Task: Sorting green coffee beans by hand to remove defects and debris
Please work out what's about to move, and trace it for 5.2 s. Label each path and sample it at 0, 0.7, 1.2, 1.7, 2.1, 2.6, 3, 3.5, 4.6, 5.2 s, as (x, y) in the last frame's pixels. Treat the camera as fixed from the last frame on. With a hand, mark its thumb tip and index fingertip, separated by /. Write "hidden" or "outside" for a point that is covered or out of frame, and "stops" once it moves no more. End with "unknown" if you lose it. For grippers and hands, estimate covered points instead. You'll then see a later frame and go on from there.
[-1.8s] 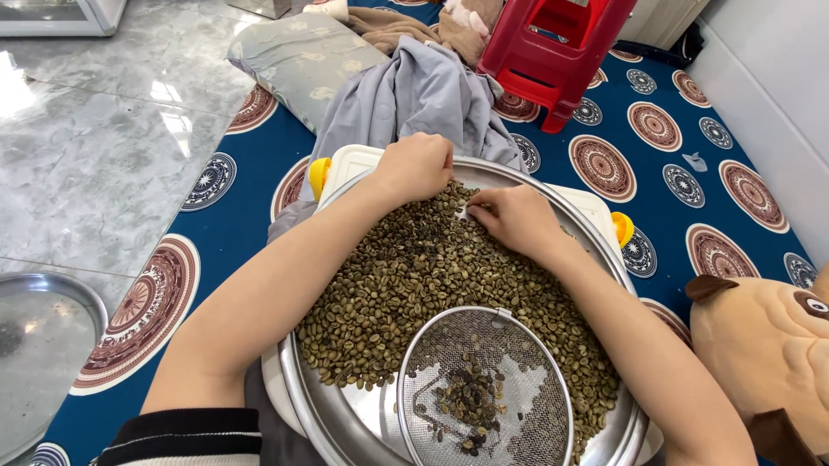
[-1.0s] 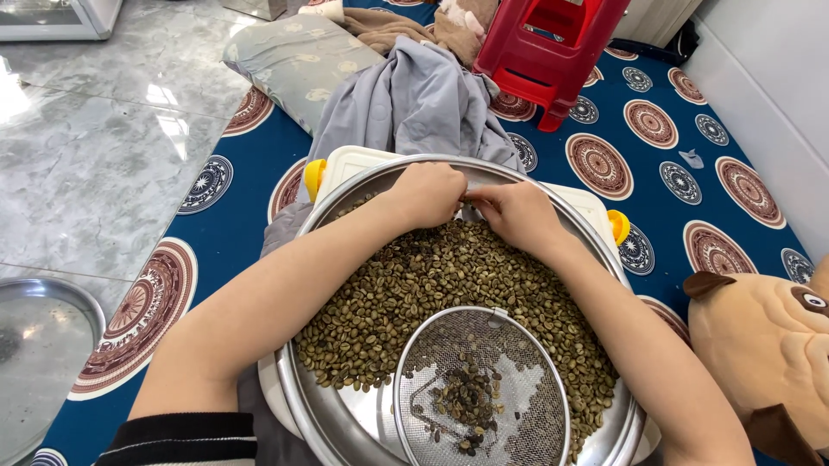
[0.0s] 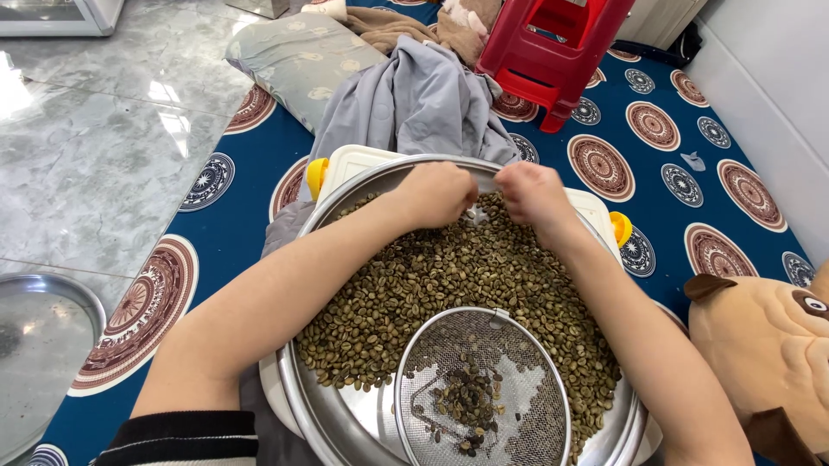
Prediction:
left hand: (465, 198)/(465, 202) (458, 202)/(456, 203) (458, 209)/(453, 205) (469, 172)/(467, 184) (455, 165)/(461, 177) (456, 169)/(470, 187) (455, 171)/(467, 191) (455, 170)/(467, 190) (455, 175)/(464, 196) (464, 190)/(461, 201)
right hand: (501, 174)/(499, 180) (487, 205)/(481, 197) (478, 218)/(474, 211) (507, 171)/(509, 177) (483, 206)/(477, 206) (475, 224)/(473, 216) (481, 222)/(478, 214) (487, 218)/(481, 213) (485, 208)/(482, 205) (491, 210)/(483, 205)

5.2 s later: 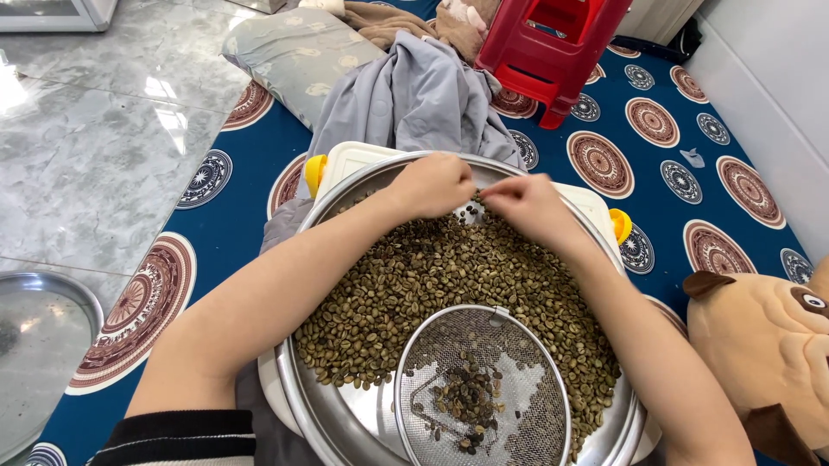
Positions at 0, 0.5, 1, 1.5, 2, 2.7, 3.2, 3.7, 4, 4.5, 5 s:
left hand: (466, 186)/(463, 196) (463, 202)/(459, 198) (462, 202)/(460, 200) (472, 156)/(472, 167) (474, 169)/(469, 189) (450, 202)/(453, 205) (466, 188)/(464, 192) (447, 147)/(449, 149) (442, 154)/(454, 150) (445, 153)/(455, 155) (445, 146)/(458, 165)
right hand: (493, 206)/(485, 201) (481, 214)/(480, 207) (481, 214)/(479, 206) (515, 168)/(498, 166) (479, 210)/(472, 205) (474, 211)/(475, 208) (518, 172)/(502, 177) (486, 213)/(483, 218) (487, 214)/(493, 222) (490, 212)/(491, 213) (488, 213)/(493, 215)

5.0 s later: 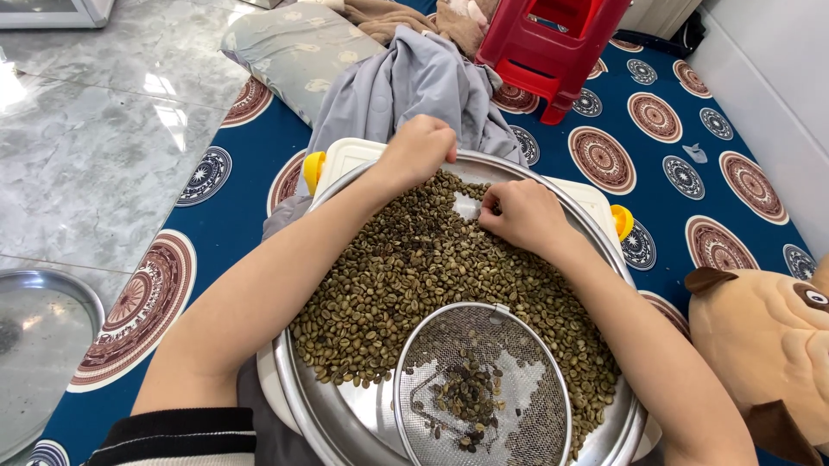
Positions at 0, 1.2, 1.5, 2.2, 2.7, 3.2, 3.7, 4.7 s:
left hand: (445, 144)/(457, 163) (445, 192)/(442, 185) (466, 179)/(458, 180) (457, 172)/(443, 169) (432, 186)/(432, 182) (444, 166)/(438, 174) (457, 196)/(452, 195) (453, 193)/(450, 190)
right hand: (487, 212)/(493, 214) (503, 185)/(498, 177) (504, 184)/(489, 182) (490, 170)/(489, 185) (492, 185)/(482, 185) (479, 191)/(476, 184) (486, 194)/(485, 190) (477, 200)/(477, 193)

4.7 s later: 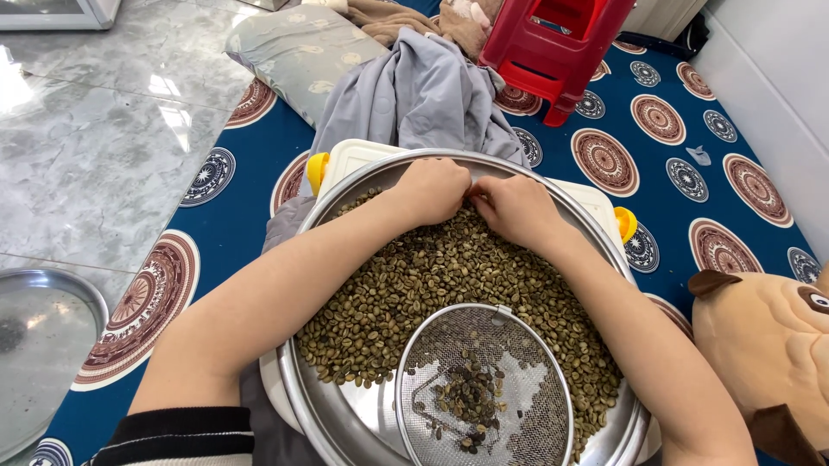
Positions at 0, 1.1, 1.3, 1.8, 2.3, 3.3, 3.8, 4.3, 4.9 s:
left hand: (455, 195)/(452, 192) (458, 157)/(455, 172) (455, 186)/(454, 194) (456, 197)/(451, 192) (459, 200)/(455, 195) (462, 192)/(468, 196) (459, 197)/(459, 194) (471, 153)/(471, 164) (463, 186)/(464, 192)
right hand: (479, 201)/(479, 194) (515, 168)/(508, 167) (500, 180)/(486, 188) (478, 204)/(473, 196) (476, 206)/(479, 198) (487, 210)/(478, 206) (479, 207)/(475, 202) (496, 169)/(493, 174) (505, 163)/(498, 179)

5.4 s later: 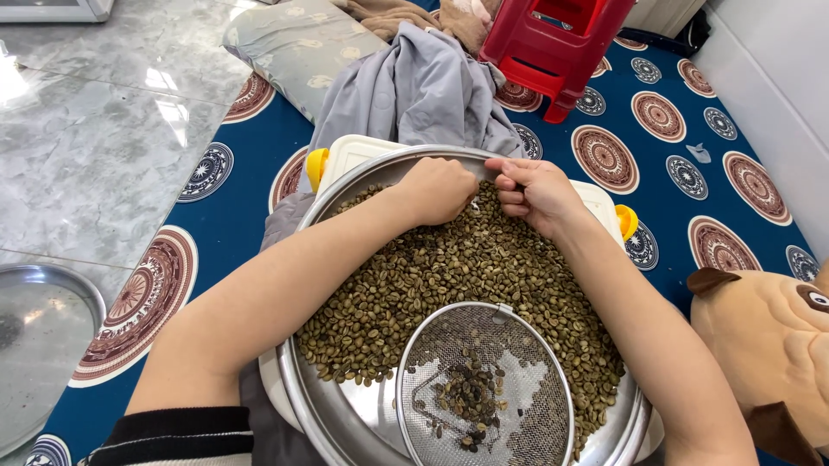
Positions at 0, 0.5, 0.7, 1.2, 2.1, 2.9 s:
left hand: (462, 195)/(458, 198) (455, 191)/(449, 190) (454, 190)/(449, 189) (455, 188)/(448, 190) (454, 188)/(450, 189) (453, 180)/(451, 182)
right hand: (504, 160)/(490, 161) (488, 171)/(484, 173) (483, 189)/(479, 182) (478, 199)/(473, 190) (478, 203)/(477, 195) (483, 191)/(478, 184)

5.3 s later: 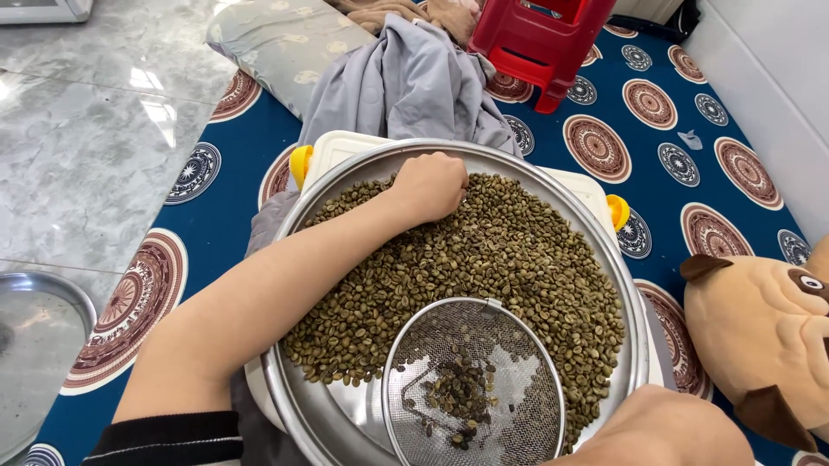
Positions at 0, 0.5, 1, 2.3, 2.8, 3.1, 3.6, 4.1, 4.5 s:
left hand: (458, 192)/(454, 188) (463, 190)/(456, 187) (465, 185)/(459, 185) (451, 186)/(446, 181) (456, 188)/(449, 182) (461, 190)/(455, 184) (459, 185)/(454, 186) (437, 138)/(435, 140) (452, 158)/(453, 171)

